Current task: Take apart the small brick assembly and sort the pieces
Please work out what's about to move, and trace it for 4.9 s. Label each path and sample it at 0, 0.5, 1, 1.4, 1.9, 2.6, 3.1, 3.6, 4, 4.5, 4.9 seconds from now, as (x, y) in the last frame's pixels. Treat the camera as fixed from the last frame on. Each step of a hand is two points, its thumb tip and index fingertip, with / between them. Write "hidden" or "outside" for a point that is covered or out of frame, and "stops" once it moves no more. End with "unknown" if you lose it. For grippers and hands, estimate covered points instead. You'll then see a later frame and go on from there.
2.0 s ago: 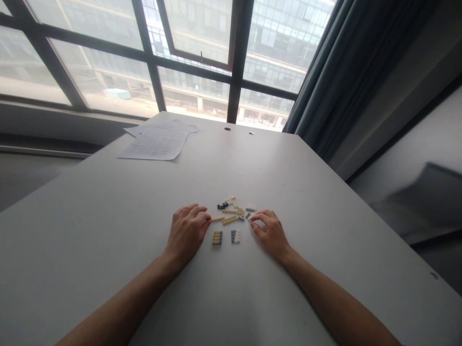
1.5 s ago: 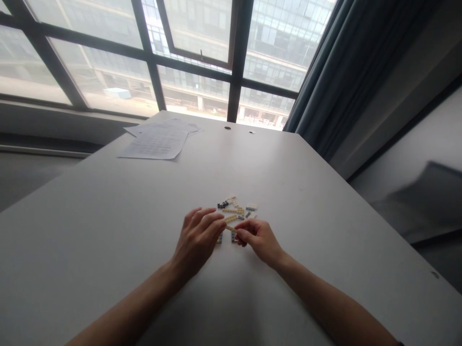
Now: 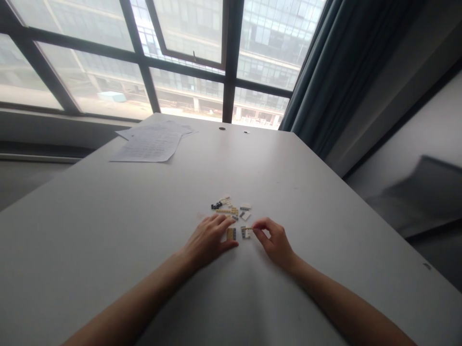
long narrow tan brick: (250, 228) (222, 234) (226, 236) (223, 238) (223, 238) (214, 239) (205, 248) stops
long narrow tan brick: (224, 212) (224, 212) (224, 212) (224, 212) (224, 212) (224, 212) (221, 212) (216, 214) (208, 236) (207, 241) (214, 238)
left hand: (235, 242)/(235, 224) (217, 231)/(215, 241) (214, 245)/(221, 241) (214, 239)/(218, 235) (219, 253)/(227, 229) (210, 248)/(218, 229) (203, 256)/(214, 235) (207, 242)/(211, 227) (207, 237)/(205, 235) (209, 237)/(206, 237) (203, 255)/(207, 228)
right hand: (256, 229)/(254, 230) (229, 239)/(232, 237) (233, 238)/(236, 234) (228, 246)/(232, 241) (222, 256)/(228, 249) (225, 253)/(222, 244) (225, 210)/(223, 209) (218, 217)/(217, 218) (208, 244)/(209, 240) (204, 254)/(208, 227) (214, 251)/(214, 225)

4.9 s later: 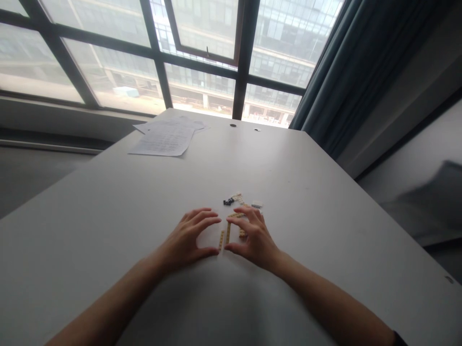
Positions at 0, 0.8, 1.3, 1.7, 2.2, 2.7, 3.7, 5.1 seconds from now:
long narrow tan brick: (228, 233) (224, 239) stops
wide tan plate: (236, 216) (236, 216) (236, 216) (236, 216) (236, 216) (236, 216) (236, 216) (229, 230)
left hand: (217, 248)/(221, 222) (216, 248)/(223, 230) (217, 247)/(222, 231) (218, 246)/(223, 230) (217, 248)/(223, 226) (219, 248)/(224, 227) (219, 245)/(224, 229) (218, 234)/(223, 230)
right hand: (227, 245)/(228, 220) (224, 254)/(223, 226) (224, 248)/(226, 232) (224, 247)/(224, 231) (232, 235)/(232, 221) (267, 218)/(266, 213) (261, 220)/(259, 213) (230, 232)/(232, 226)

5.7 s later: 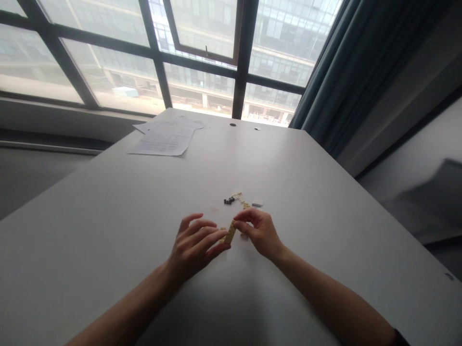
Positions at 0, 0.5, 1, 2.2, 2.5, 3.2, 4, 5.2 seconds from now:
wide tan plate: (230, 233) (225, 229) (227, 227) (215, 236) stops
left hand: (225, 242)/(227, 237) (215, 226)/(222, 221) (227, 239)/(225, 219) (211, 244)/(217, 228) (213, 244)/(219, 228) (214, 245)/(220, 225) (242, 207)/(247, 203) (249, 220)/(248, 221)
right hand: (234, 223)/(236, 221) (226, 241)/(232, 230) (226, 241)/(232, 229) (226, 250)/(221, 244) (226, 250)/(221, 244) (228, 245)/(224, 237) (266, 209)/(264, 206) (255, 214)/(253, 213)

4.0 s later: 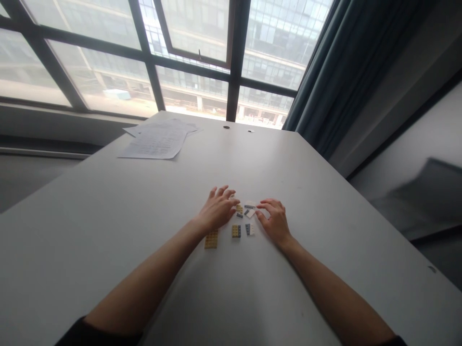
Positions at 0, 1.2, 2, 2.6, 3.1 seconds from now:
small tan brick: (240, 209) (241, 217) (240, 218) (221, 224) (226, 248)
left hand: (234, 209)/(239, 206) (240, 222)/(239, 223) (237, 223)/(239, 215) (218, 227)/(221, 222) (223, 248)/(227, 247)
right hand: (258, 211)/(257, 208) (247, 216)/(244, 215) (241, 223)/(242, 224) (245, 220)/(242, 220) (247, 220)/(243, 220)

